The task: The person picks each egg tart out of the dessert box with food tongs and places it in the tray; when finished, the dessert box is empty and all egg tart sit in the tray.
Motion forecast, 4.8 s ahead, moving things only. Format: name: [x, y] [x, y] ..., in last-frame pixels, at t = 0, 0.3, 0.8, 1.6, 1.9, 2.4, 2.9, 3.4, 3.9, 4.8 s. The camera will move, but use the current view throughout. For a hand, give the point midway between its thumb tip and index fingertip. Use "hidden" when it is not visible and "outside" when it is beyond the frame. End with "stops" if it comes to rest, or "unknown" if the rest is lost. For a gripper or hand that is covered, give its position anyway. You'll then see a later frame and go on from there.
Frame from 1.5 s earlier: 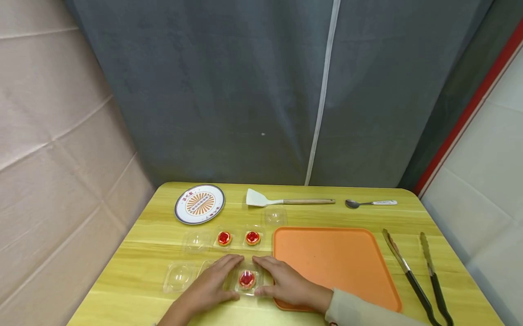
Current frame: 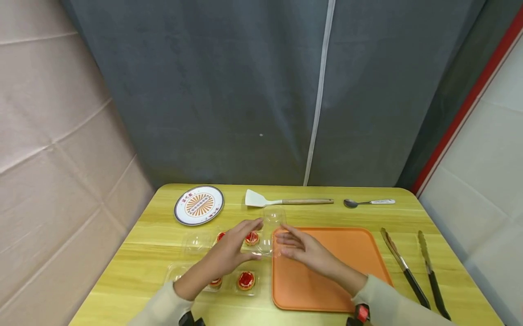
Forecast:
clear plastic dome lid: [268, 241] [283, 229] [308, 216] [316, 215] stops
left hand: [263, 240] [279, 229] [305, 212] [313, 214] [313, 214] [312, 209] [303, 205] [256, 211] [221, 234] [217, 240]
right hand: [279, 238] [290, 232] [317, 214] [323, 214] [323, 214] [328, 213] [340, 220] [364, 231] [401, 244] [429, 269]

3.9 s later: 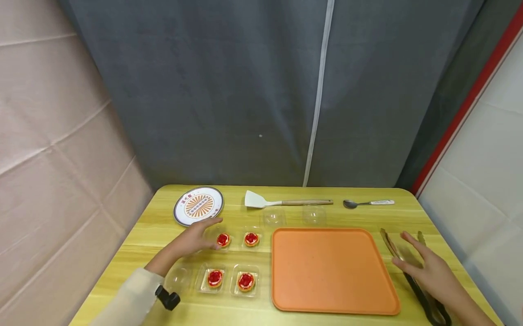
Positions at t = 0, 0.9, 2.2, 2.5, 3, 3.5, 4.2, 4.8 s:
metal food tongs with black handles: [418, 279] [418, 279] [419, 274] [414, 270] [375, 258] [332, 246] [277, 234] [258, 233]
right hand: [401, 245] [428, 270] [420, 265] [410, 262] [367, 250] [320, 238] [264, 235] [244, 238]

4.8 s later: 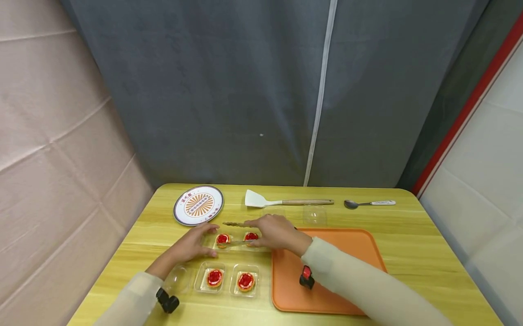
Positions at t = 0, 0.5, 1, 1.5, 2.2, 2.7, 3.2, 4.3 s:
metal food tongs with black handles: [258, 233] [253, 234] [248, 236] [245, 236] [246, 233] [250, 231] [271, 231] [321, 241]
egg tart with red topping: [223, 240] [223, 240] [223, 240] [222, 239] [224, 234] [228, 231] [243, 230] [291, 235]
right hand: [244, 238] [241, 238] [237, 240] [235, 241] [235, 238] [239, 235] [257, 235] [307, 242]

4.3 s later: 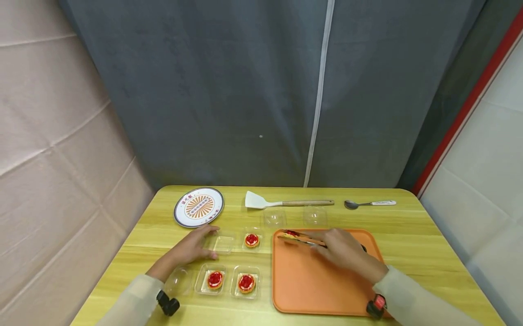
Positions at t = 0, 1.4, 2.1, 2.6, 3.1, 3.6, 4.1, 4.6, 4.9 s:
metal food tongs with black handles: [321, 242] [327, 248] [321, 245] [298, 239] [284, 236] [279, 236] stops
left hand: [218, 244] [218, 244] [219, 241] [242, 237] [246, 241] stops
right hand: [307, 243] [313, 249] [307, 247] [286, 242] [274, 240] [268, 240] stops

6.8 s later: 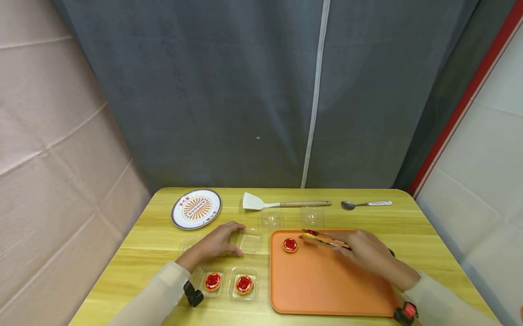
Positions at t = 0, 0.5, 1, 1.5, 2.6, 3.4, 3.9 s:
metal food tongs with black handles: [344, 244] [347, 248] [348, 252] [348, 249] [287, 256] [252, 268] [246, 270]
right hand: [330, 244] [334, 248] [333, 253] [333, 250] [272, 261] [238, 275] [233, 277]

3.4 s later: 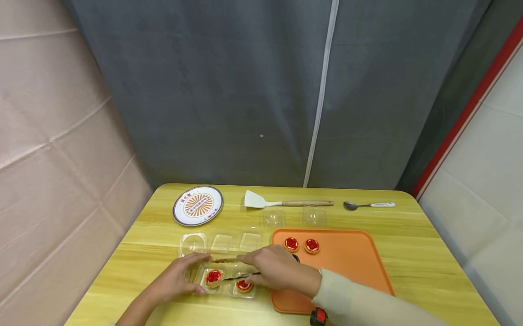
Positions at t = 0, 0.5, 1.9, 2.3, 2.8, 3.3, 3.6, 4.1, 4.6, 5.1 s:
metal food tongs with black handles: [253, 267] [247, 268] [237, 269] [237, 266] [248, 263] [271, 260] [287, 259] [314, 263] [329, 271] [330, 269]
egg tart with red topping: [213, 278] [213, 278] [210, 276] [210, 273] [217, 267] [236, 263] [251, 259] [277, 260] [290, 265] [292, 265]
right hand: [239, 273] [234, 275] [226, 277] [226, 275] [235, 270] [256, 267] [272, 264] [297, 267] [312, 273] [315, 270]

